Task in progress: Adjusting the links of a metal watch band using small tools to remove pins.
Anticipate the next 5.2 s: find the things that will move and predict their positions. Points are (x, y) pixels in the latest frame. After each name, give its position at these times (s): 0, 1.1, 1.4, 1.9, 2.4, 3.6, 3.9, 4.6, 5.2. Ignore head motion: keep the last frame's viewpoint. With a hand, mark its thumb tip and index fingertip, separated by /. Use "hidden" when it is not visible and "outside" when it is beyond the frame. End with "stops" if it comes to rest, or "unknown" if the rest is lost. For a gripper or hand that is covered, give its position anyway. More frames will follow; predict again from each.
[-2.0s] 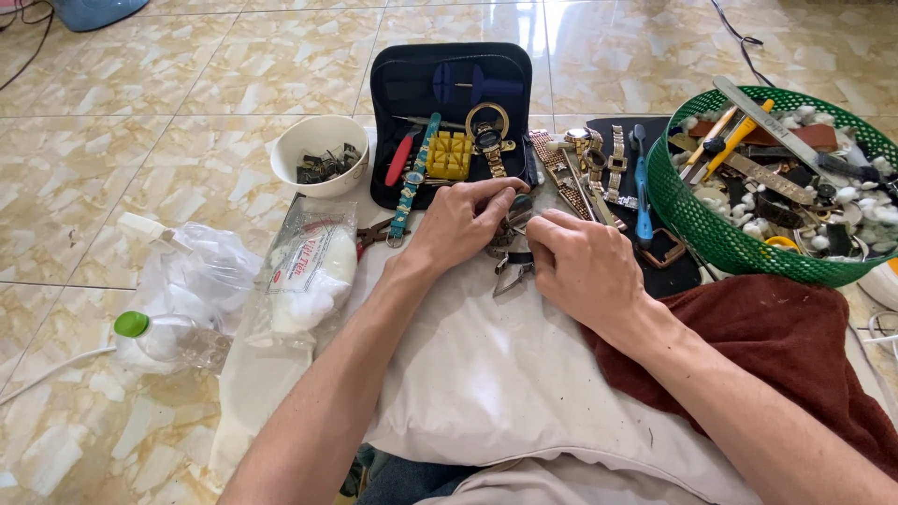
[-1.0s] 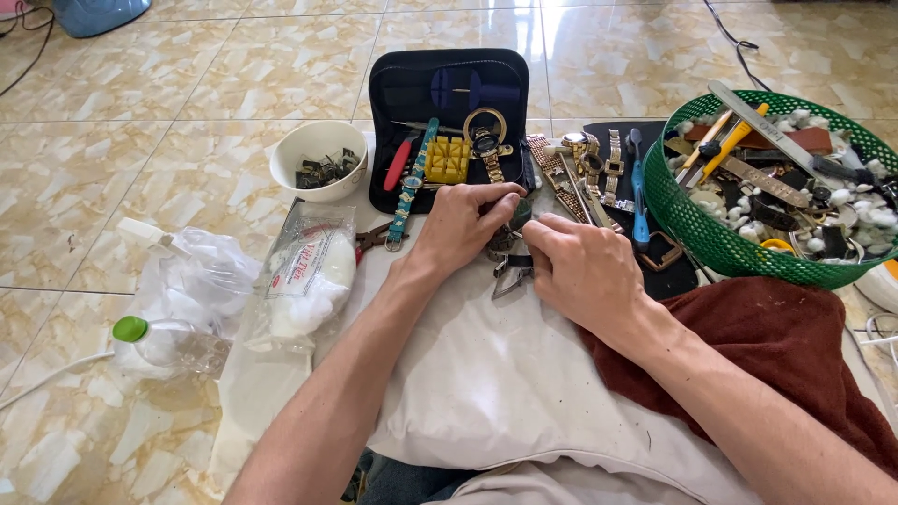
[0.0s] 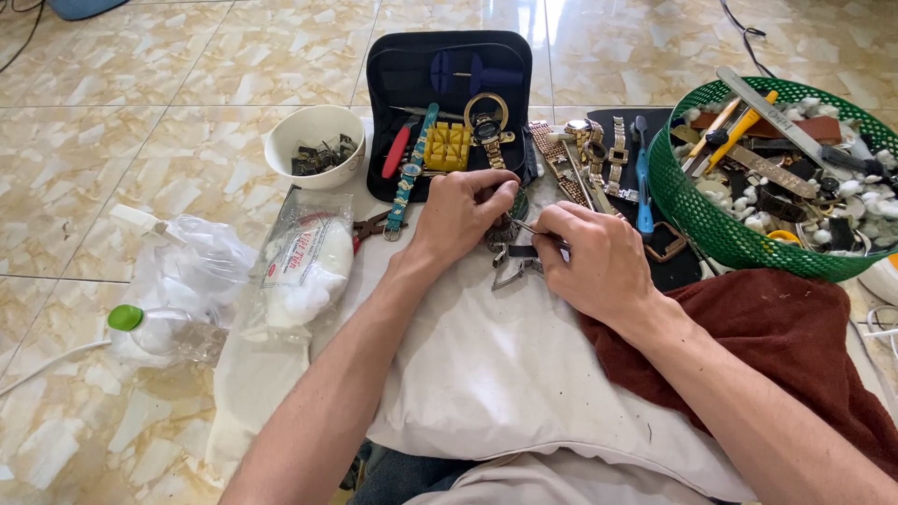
thin metal tweezers: (533, 230) (528, 229) (526, 229) (523, 230) (521, 231) (529, 230) (528, 227) (543, 227) (556, 210)
right hand: (539, 237)/(537, 233) (538, 234)/(533, 238) (541, 236)/(535, 243) (540, 240)/(535, 243) (538, 240)/(532, 241) (545, 243)/(538, 238) (545, 240)/(538, 237) (521, 236)/(544, 236) (537, 225)/(542, 198)

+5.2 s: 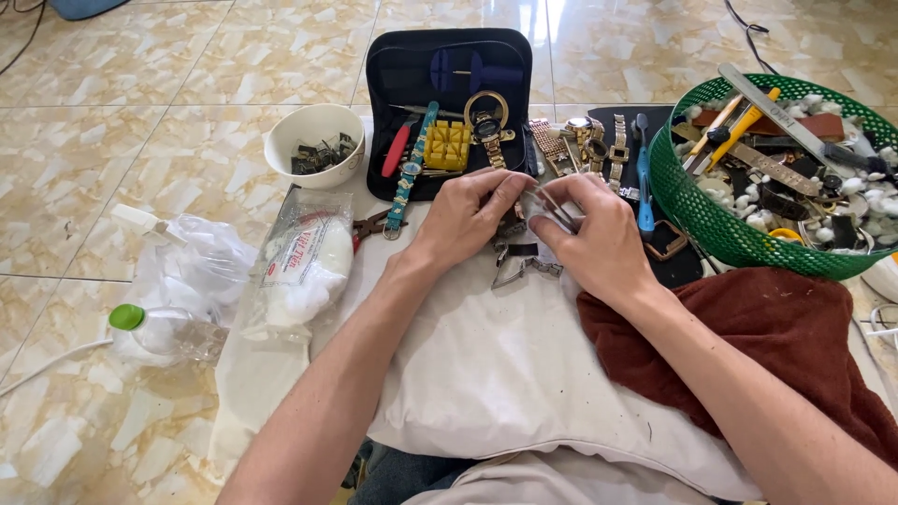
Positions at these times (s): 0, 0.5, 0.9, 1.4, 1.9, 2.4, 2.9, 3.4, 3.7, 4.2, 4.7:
silver metal-band wristwatch: (519, 219) (522, 215) (521, 212) (525, 204) stops
thin metal tweezers: (556, 210) (560, 208) (566, 200) (570, 194) (570, 191) (569, 191) (569, 191) (575, 183) stops
left hand: (519, 179)/(534, 183) (519, 241)/(512, 207) (513, 217)/(508, 200) (513, 203)/(505, 186) (510, 206)/(513, 189) (506, 204)/(512, 189) (503, 204)/(512, 179) (513, 205)/(514, 192) (515, 210)/(516, 198) (517, 212)/(516, 203) (514, 213)/(512, 206)
right hand: (537, 226)/(541, 198) (534, 218)/(531, 193) (539, 207)/(535, 191) (541, 201)/(540, 186) (543, 199)/(542, 184) (545, 199)/(541, 182) (545, 199)/(540, 184) (550, 195)/(542, 177) (550, 201)/(539, 182) stops

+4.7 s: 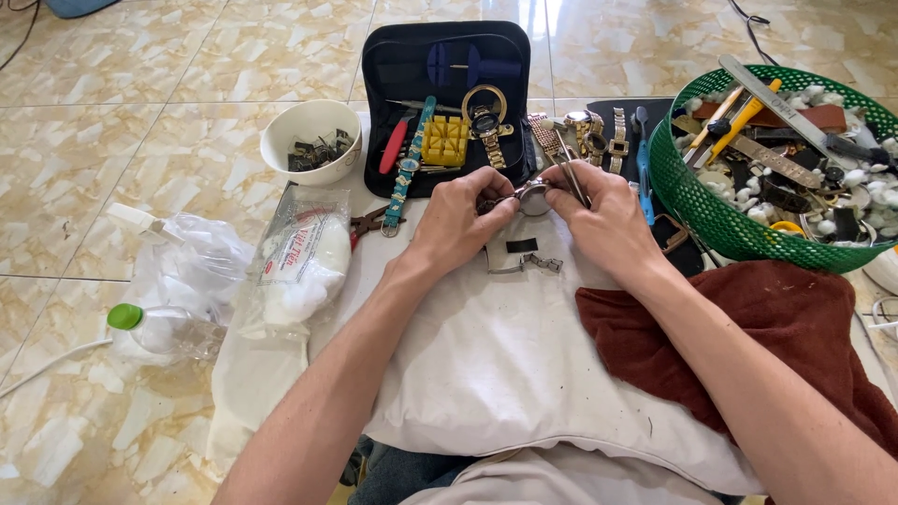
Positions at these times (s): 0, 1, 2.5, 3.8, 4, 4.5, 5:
silver metal-band wristwatch: (529, 202) (520, 207) (515, 215) stops
thin metal tweezers: (575, 182) (564, 196) (559, 223) (553, 224) (554, 225) (555, 226) (537, 227)
left hand: (512, 210)/(510, 202) (532, 228)/(535, 176) (527, 234)/(537, 177) (519, 237)/(530, 179) stops
right hand: (550, 200)/(538, 179) (544, 207)/(548, 180) (555, 227)/(547, 226) (552, 232)/(545, 230) (552, 231)/(545, 229) (552, 231)/(546, 232) (547, 229)/(545, 240)

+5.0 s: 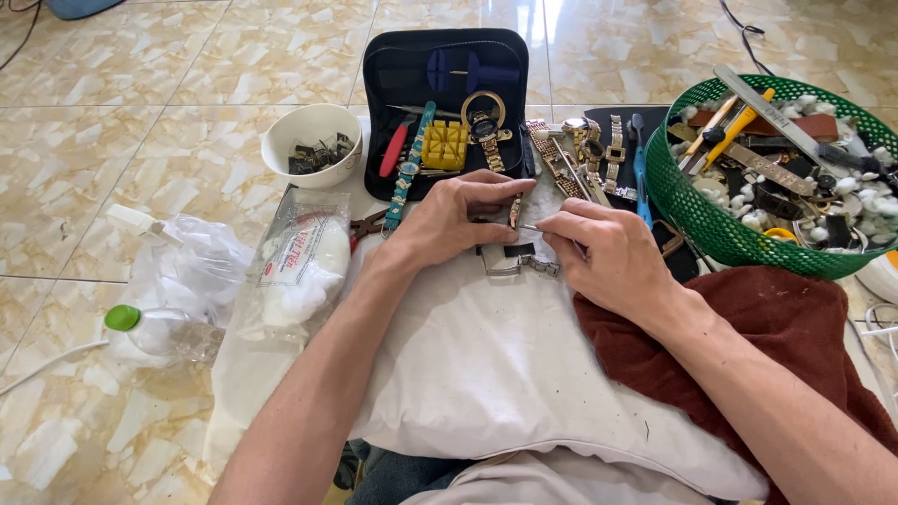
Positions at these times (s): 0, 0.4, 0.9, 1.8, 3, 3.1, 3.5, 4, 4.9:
left hand: (516, 244)/(531, 181) (514, 246)/(530, 185) (505, 224)/(529, 183) (518, 223)/(529, 188) (512, 218)/(524, 186) (512, 218)/(524, 190) (512, 215)/(519, 189) (513, 218)/(516, 193) (512, 212)/(522, 188)

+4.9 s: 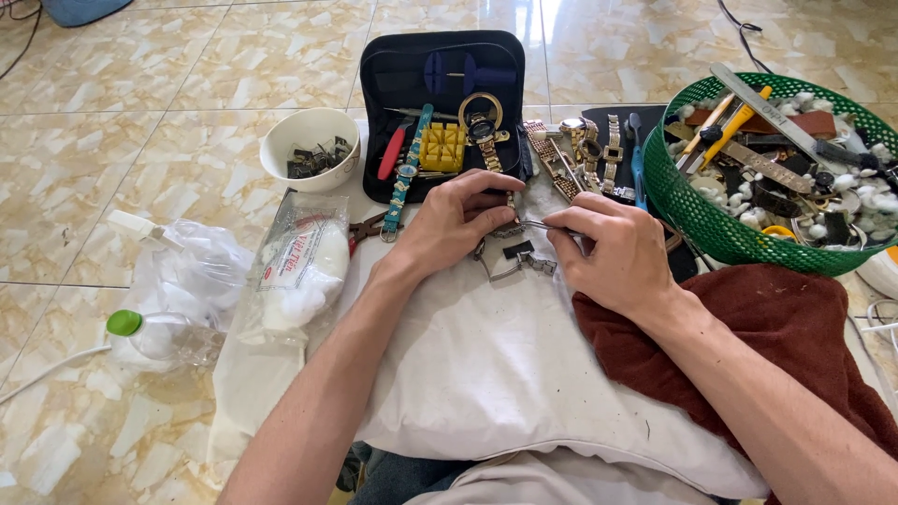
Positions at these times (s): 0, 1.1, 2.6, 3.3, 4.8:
silver metal-band wristwatch: (508, 227) (508, 228) (510, 214) (522, 219) (534, 207)
thin metal tweezers: (547, 227) (537, 226) (550, 222) (553, 231) (580, 206)
left hand: (513, 212)/(523, 189) (512, 215)/(523, 189) (494, 204)/(517, 172) (500, 203)/(529, 177) (519, 212)/(519, 208)
right hand: (555, 232)/(548, 229) (551, 226)/(546, 234) (551, 227)/(548, 216) (540, 233)/(548, 195) (549, 209)/(550, 184)

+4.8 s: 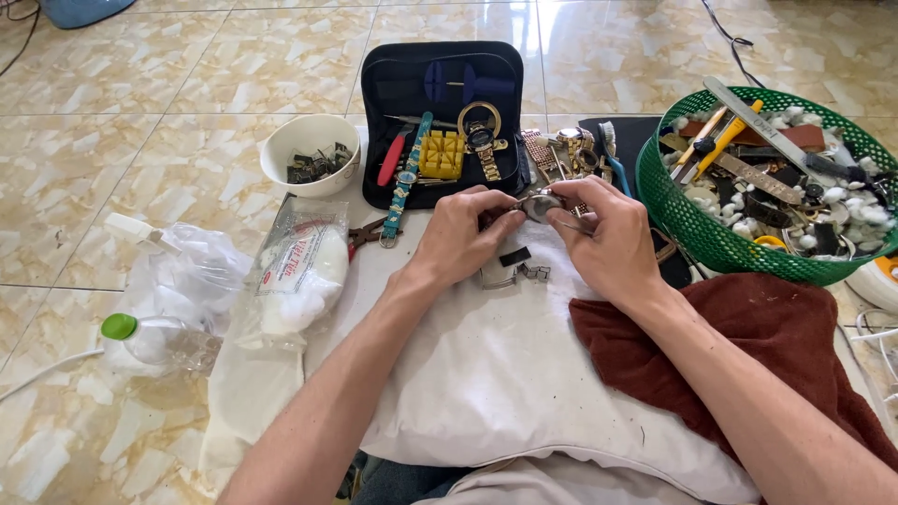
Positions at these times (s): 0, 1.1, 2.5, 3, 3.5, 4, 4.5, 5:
silver metal-band wristwatch: (533, 210) (530, 212) (469, 200) (450, 179) (439, 179) (483, 235) (485, 245) (478, 233)
thin metal tweezers: (578, 210) (572, 206) (538, 286) (565, 242) (551, 247) (573, 221) (568, 224) (563, 230)
left hand: (518, 216)/(518, 212) (510, 211)/(511, 228) (455, 153)/(459, 144) (425, 140)/(431, 130) (394, 133)/(436, 117) (488, 162)/(509, 152) (517, 196)/(515, 197) (469, 163)/(467, 179)
right hand: (548, 213)/(548, 188) (545, 208)/(544, 185) (496, 297)/(507, 269) (540, 225)/(537, 220) (534, 248)/(529, 237) (547, 218)/(558, 208) (542, 225)/(547, 215) (544, 234)/(545, 225)

